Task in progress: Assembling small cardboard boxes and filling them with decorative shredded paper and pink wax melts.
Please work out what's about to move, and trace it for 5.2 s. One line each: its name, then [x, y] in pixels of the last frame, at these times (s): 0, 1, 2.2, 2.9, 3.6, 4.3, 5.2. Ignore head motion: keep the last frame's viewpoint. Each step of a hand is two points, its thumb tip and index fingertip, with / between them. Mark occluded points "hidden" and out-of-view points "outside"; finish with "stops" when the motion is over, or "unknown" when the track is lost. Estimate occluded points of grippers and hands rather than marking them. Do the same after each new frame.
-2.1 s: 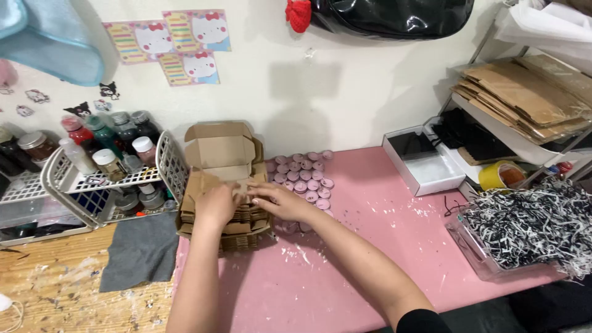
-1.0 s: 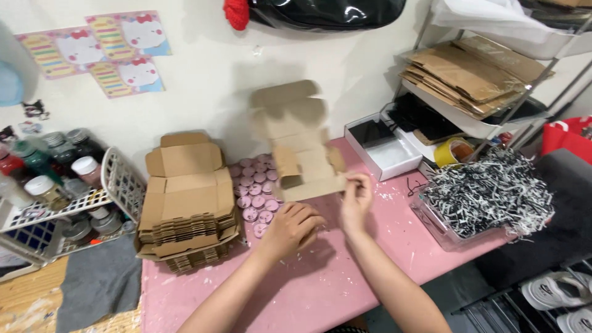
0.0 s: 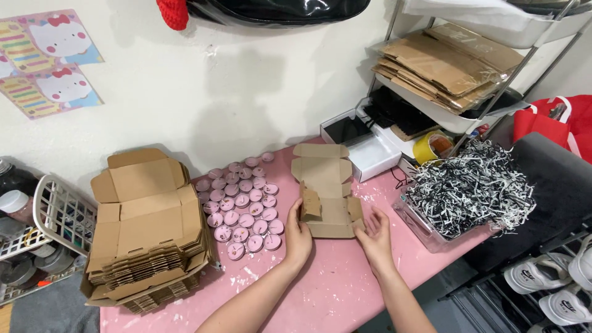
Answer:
small brown cardboard box: [327, 194] [310, 184] [325, 174] [320, 190] [322, 185] [320, 191] [322, 187]
left hand: [302, 224]/[300, 199] [301, 205]/[288, 191] [293, 203]/[281, 188] [274, 205]/[271, 190] [275, 205]/[270, 191] [283, 195]/[283, 187] [286, 199]/[284, 189]
right hand: [357, 229]/[377, 207] [339, 209]/[344, 184] [387, 186]/[379, 184] [347, 230]/[353, 181] [344, 228]/[355, 182] [342, 220]/[350, 188] [342, 221]/[351, 185]

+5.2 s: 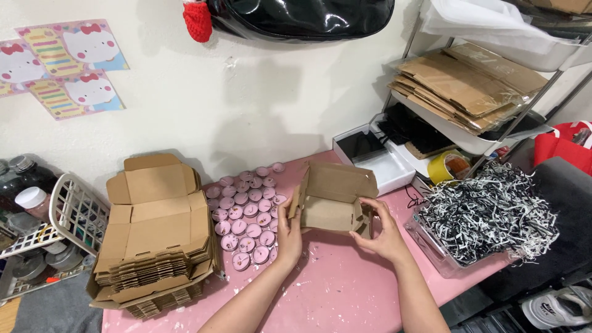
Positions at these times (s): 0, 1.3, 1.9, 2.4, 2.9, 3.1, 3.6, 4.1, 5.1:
small brown cardboard box: [333, 200] [347, 210] [340, 215] [327, 200] [323, 203] [327, 205] [340, 220] [343, 232] [337, 228]
left hand: [296, 209]/[295, 199] [338, 243]/[315, 197] [337, 241]/[312, 207] [329, 227]/[297, 203] [331, 228]/[298, 207] [332, 231]/[300, 208] [321, 225]/[302, 213] [320, 228]/[305, 206] [314, 224]/[313, 215]
right hand: [352, 236]/[362, 199] [359, 221]/[360, 208] [363, 220]/[360, 210] [356, 221]/[368, 196] [371, 211]/[355, 208] [357, 218]/[354, 210] [351, 226]/[350, 211] [353, 227]/[354, 220] [366, 217]/[357, 213]

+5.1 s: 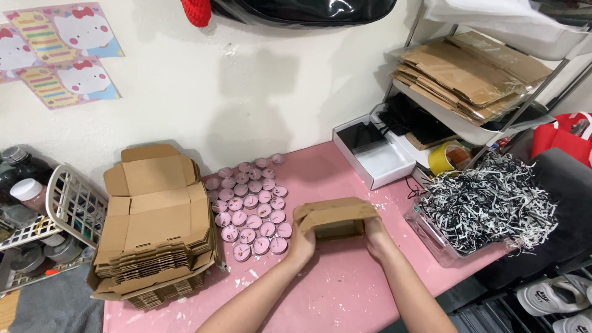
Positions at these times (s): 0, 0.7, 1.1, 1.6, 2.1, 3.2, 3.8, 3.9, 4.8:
small brown cardboard box: [335, 218] [344, 203] [342, 203] [339, 201] [335, 194] [338, 200] stops
clump of black and white shredded paper: hidden hidden hidden hidden [455, 208] [458, 194] [462, 187] [464, 185] [415, 154]
left hand: [312, 215]/[310, 206] [330, 234]/[334, 222] [329, 233]/[330, 215] [334, 231]/[333, 213] [338, 229]/[337, 225] [447, 231]/[433, 192] [435, 208]/[435, 203] [435, 209]/[435, 205] [427, 227]/[420, 206]
right hand: [364, 207]/[355, 203] [366, 195]/[361, 195] [362, 198]/[370, 190] [453, 203]/[464, 188] [450, 215]/[450, 206] [460, 194]/[462, 186] [471, 189]/[471, 182] [478, 187]/[477, 178] [440, 176]/[440, 164]

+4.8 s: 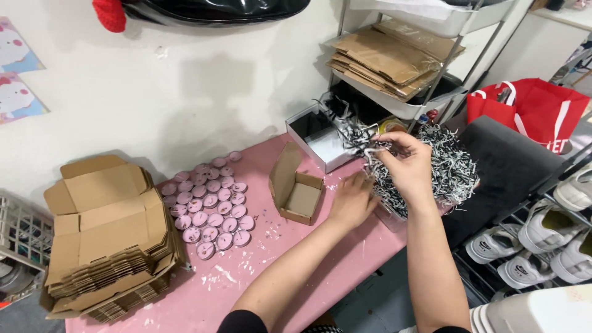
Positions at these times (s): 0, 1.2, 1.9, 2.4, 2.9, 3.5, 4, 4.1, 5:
small brown cardboard box: [296, 189] [297, 196] [289, 182] [289, 178] [290, 178] [289, 178] [286, 181] stops
clump of black and white shredded paper: [353, 132] [295, 189] [293, 187] [285, 185] [283, 186] [286, 191] [288, 194] stops
left hand: [379, 201]/[371, 182] [280, 232]/[289, 220] [292, 218]/[288, 208] [291, 215]/[288, 210] [291, 218]/[289, 207] [293, 214]/[287, 210] [293, 210]/[285, 210] [292, 210]/[284, 210] [291, 214]/[286, 198]
right hand: [378, 149]/[376, 139] [307, 201]/[303, 193] [296, 192]/[297, 182] [285, 190]/[284, 171] [283, 192]/[284, 177] [290, 189]/[288, 184] [352, 158]/[354, 152] [365, 152]/[368, 148] [363, 171]/[369, 158]

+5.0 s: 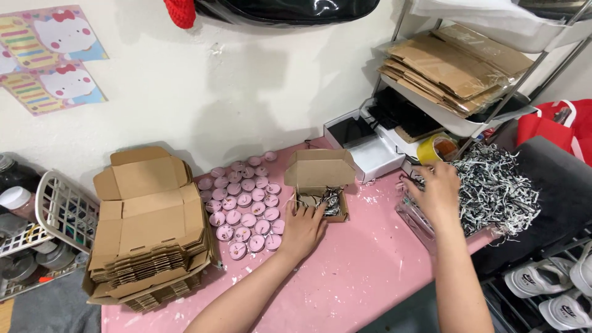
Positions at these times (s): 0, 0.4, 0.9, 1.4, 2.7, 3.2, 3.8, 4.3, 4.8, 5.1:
left hand: [324, 222]/[320, 205] [326, 221]/[318, 213] [327, 220]/[321, 199] [292, 203]/[295, 185] [310, 208]/[293, 193] [291, 206]/[295, 202] [324, 230]/[310, 211] [323, 232]/[311, 220] [325, 229]/[315, 221] [325, 227]/[315, 211]
right hand: [405, 185]/[412, 171] [344, 194]/[342, 189] [335, 195]/[333, 190] [328, 214]/[323, 208] [346, 199]/[339, 193] [341, 205]/[343, 195] [361, 194]/[358, 186] [343, 198]/[349, 169] [355, 197]/[352, 191] [339, 216]/[333, 213]

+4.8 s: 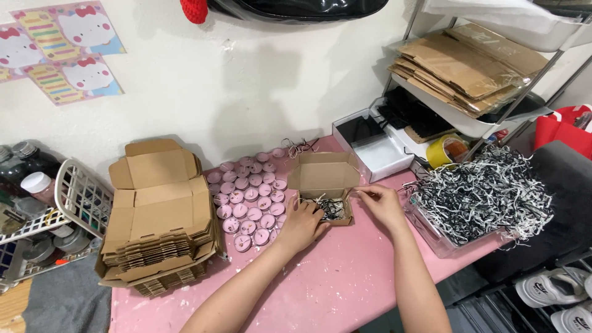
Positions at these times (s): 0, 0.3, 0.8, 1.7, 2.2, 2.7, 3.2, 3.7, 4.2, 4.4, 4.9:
small brown cardboard box: [325, 191] [324, 190] [325, 188] [324, 188] [326, 190] [329, 185] [329, 191] [323, 191] [327, 189] [327, 201] [322, 221]
clump of black and white shredded paper: [329, 208] [327, 206] [331, 205] [324, 203] [324, 207] [330, 202] [332, 207] [329, 204] [330, 205] [330, 216] [328, 235]
left hand: [328, 226]/[319, 217] [329, 223]/[319, 208] [330, 222]/[324, 211] [304, 201]/[294, 203] [302, 201]/[294, 195] [310, 205]/[312, 201] [322, 228]/[332, 222] [325, 226]/[329, 221] [331, 227]/[324, 203] [325, 238]/[326, 233] [322, 259]/[322, 257]
right hand: [360, 195]/[357, 189] [343, 213]/[337, 209] [349, 191]/[345, 182] [344, 195]/[342, 188] [345, 194]/[354, 190] [348, 198]/[342, 193] [339, 192]/[350, 187] [351, 187]/[350, 182] [346, 214]/[339, 212] [382, 181]/[376, 177] [298, 171]/[293, 142]

